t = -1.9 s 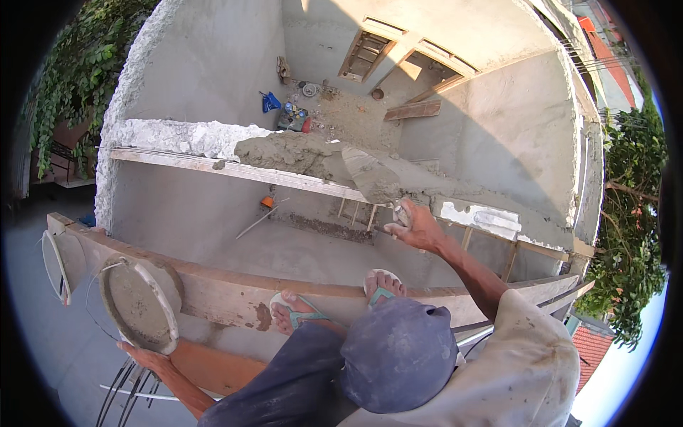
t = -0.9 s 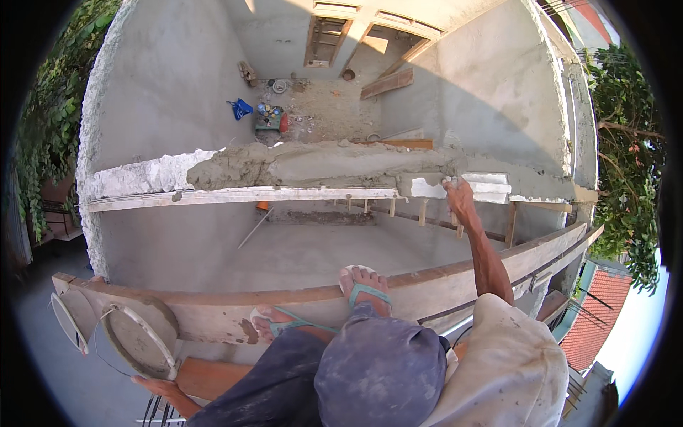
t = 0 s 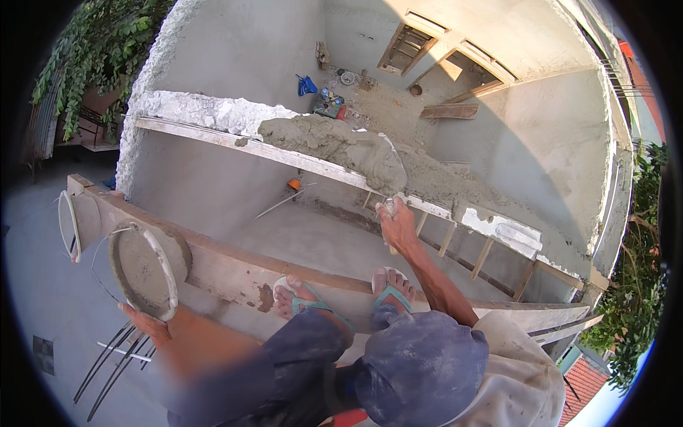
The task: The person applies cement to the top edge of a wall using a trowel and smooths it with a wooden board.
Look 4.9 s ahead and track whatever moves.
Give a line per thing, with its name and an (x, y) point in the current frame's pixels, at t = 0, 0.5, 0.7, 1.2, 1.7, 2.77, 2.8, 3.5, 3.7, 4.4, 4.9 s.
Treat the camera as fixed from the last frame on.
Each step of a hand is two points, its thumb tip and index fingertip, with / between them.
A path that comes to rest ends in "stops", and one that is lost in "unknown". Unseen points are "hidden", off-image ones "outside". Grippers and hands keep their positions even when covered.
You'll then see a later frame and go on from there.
trowel with wooden handle: (388, 181) (291, 132) (283, 134) (359, 170) (280, 138) (293, 118) (296, 117) (270, 129) (271, 104) (376, 157) (353, 170)
bucket of cement: (147, 269) (153, 271) (153, 267) (155, 269) (154, 272) (157, 267) (157, 268) (160, 260) (160, 266) (155, 268) (151, 268)
right hand: (380, 206)/(390, 204) (305, 160)/(313, 146) (295, 149)/(299, 132) (355, 182)/(349, 196) (291, 141)/(300, 153) (306, 118)/(330, 113) (309, 120)/(331, 120) (288, 121)/(296, 111) (285, 98)/(291, 91) (390, 172)/(403, 171) (368, 189)/(379, 191)

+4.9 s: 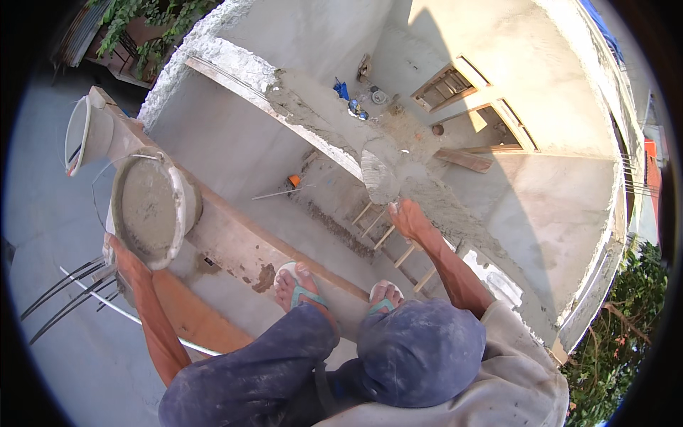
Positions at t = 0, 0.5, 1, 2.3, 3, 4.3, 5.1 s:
trowel with wooden handle: (382, 184) (390, 195) (179, 163) (219, 79) (180, 147) (179, 218) (257, 48)
bucket of cement: (150, 209) (157, 207) (168, 207) (169, 205) (163, 210) (164, 203) (169, 211)
left hand: (110, 235)/(124, 222) (111, 240)/(123, 234) (124, 240)/(138, 246) (128, 259)/(140, 245) (122, 253)/(140, 254) (116, 247)/(135, 242) (127, 255)/(141, 248)
right hand: (391, 205)/(398, 210) (404, 222)/(412, 216) (224, 171)/(228, 156) (251, 110)/(257, 110) (219, 148)/(221, 128) (212, 222)/(219, 210) (267, 59)/(281, 61)

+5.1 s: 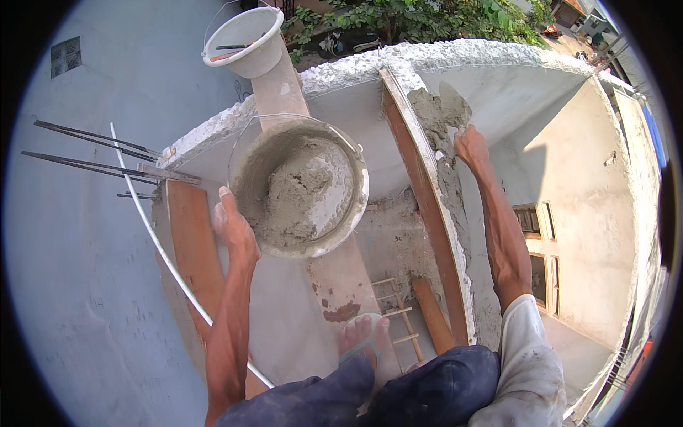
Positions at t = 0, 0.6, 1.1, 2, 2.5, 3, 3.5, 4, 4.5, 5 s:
trowel with wooden handle: (456, 113) (470, 181) (423, 181) (354, 216) (438, 75) (395, 133) (348, 216) (356, 218) (439, 167) (415, 59)
bucket of cement: (299, 188) (306, 185) (323, 189) (319, 182) (313, 182) (309, 183) (344, 192) (339, 179) (306, 187) (303, 190)
left hand: (222, 190)/(237, 193) (229, 185)/(247, 185) (248, 182)/(254, 196) (240, 170)/(249, 185) (239, 179)/(254, 184) (228, 180)/(239, 195) (283, 179)/(282, 193) (268, 161)/(271, 180) (233, 188)/(248, 197) (232, 193)/(245, 196)
right hand: (458, 130)/(465, 140) (481, 202)/(487, 196) (466, 220)/(472, 203) (393, 243)/(394, 230) (447, 104)/(450, 106) (430, 176)/(432, 157) (378, 239)/(387, 227) (399, 246)/(399, 234) (469, 208)/(462, 211) (424, 82)/(427, 84)

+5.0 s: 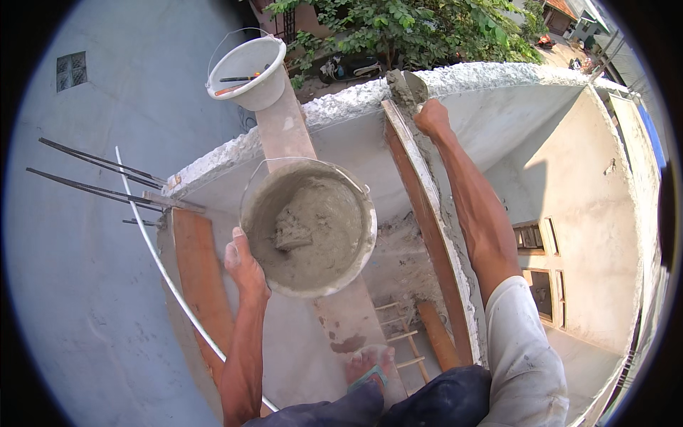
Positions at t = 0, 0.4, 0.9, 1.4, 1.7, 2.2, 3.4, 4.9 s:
trowel with wooden handle: (414, 94) (359, 178) (346, 218) (349, 253) (353, 246) (411, 87) (424, 254) (398, 223)
bucket of cement: (307, 227) (309, 227) (329, 233) (343, 230) (311, 225) (311, 228) (307, 221) (310, 220)
left hand: (238, 230)/(250, 232) (236, 224)/(252, 235) (265, 231)/(266, 245) (281, 227)/(279, 242) (238, 229)/(251, 241) (240, 235)/(255, 245) (234, 230)/(248, 242) (239, 220)/(254, 232)
right hand: (422, 117)/(425, 118) (401, 227)/(405, 205) (392, 244)/(394, 230) (389, 280)/(385, 270) (414, 282)/(402, 275) (422, 114)/(423, 110) (444, 307)/(450, 292) (447, 261)/(435, 255)

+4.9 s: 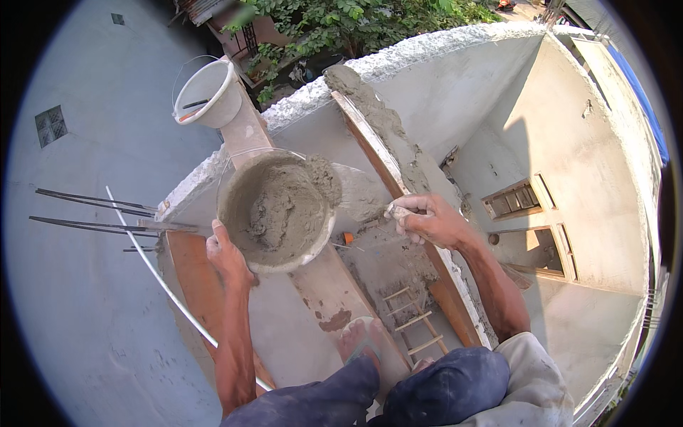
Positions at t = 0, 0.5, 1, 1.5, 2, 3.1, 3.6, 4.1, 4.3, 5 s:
trowel with wooden handle: (361, 199) (379, 109) (355, 96) (385, 122) (412, 181) (309, 240) stops
bucket of cement: (276, 211) (277, 220) (279, 222) (275, 220) (269, 216) (237, 200) (232, 194) (258, 208) stops
white cement-stained smoothing board: hidden hidden hidden hidden hidden (516, 377) (502, 378) (482, 335) (469, 298) (448, 215)
left hand: (215, 223)/(231, 232) (217, 234)/(231, 240) (215, 238)/(231, 242) (215, 233)/(230, 234) (214, 229)/(229, 228) (201, 219)/(203, 213) (191, 211)/(197, 211) (213, 219)/(223, 216) stops
right hand: (401, 219)/(391, 217) (385, 127)/(392, 126) (353, 111)/(361, 109) (377, 139)/(385, 139) (405, 205)/(418, 194) (473, 334)/(490, 316) (505, 395)/(511, 386) (482, 356)/(490, 342) (464, 319)/(474, 304) (440, 218)/(444, 213)

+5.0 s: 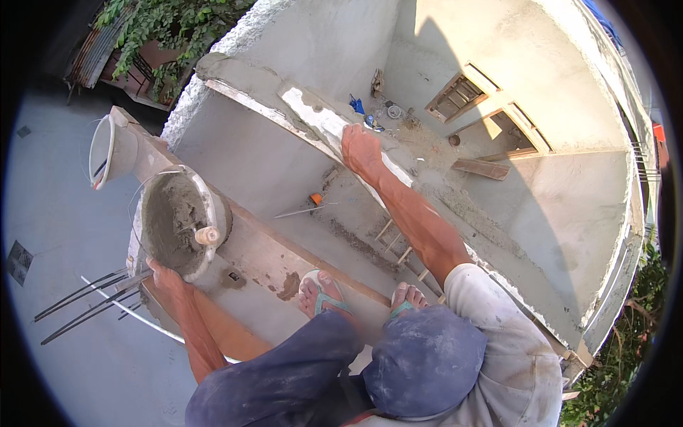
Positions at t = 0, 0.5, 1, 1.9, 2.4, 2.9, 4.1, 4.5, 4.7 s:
bucket of cement: (181, 223) (174, 223) (167, 222) (169, 221) (161, 220) (155, 218) (176, 223) (180, 224) (182, 227)
white cement-stained smoothing board: (344, 137) (433, 200) (489, 255) (394, 173) (474, 226) (516, 268) (421, 192) (372, 172) (391, 190)
left hand: (149, 257)/(160, 248) (147, 254)/(154, 247) (149, 251)/(146, 251) (147, 251)/(149, 247) (140, 252)/(145, 254) (136, 246)/(144, 255) (146, 254)/(156, 249) (145, 260)/(162, 258) (148, 260)/(164, 259)
right hand: (349, 143)/(352, 137) (436, 223)/(438, 207) (492, 277)/(500, 265) (380, 181)/(381, 171) (472, 252)/(480, 237) (516, 292)/(526, 280) (427, 216)/(435, 197) (392, 190)/(397, 166) (419, 209)/(416, 182)

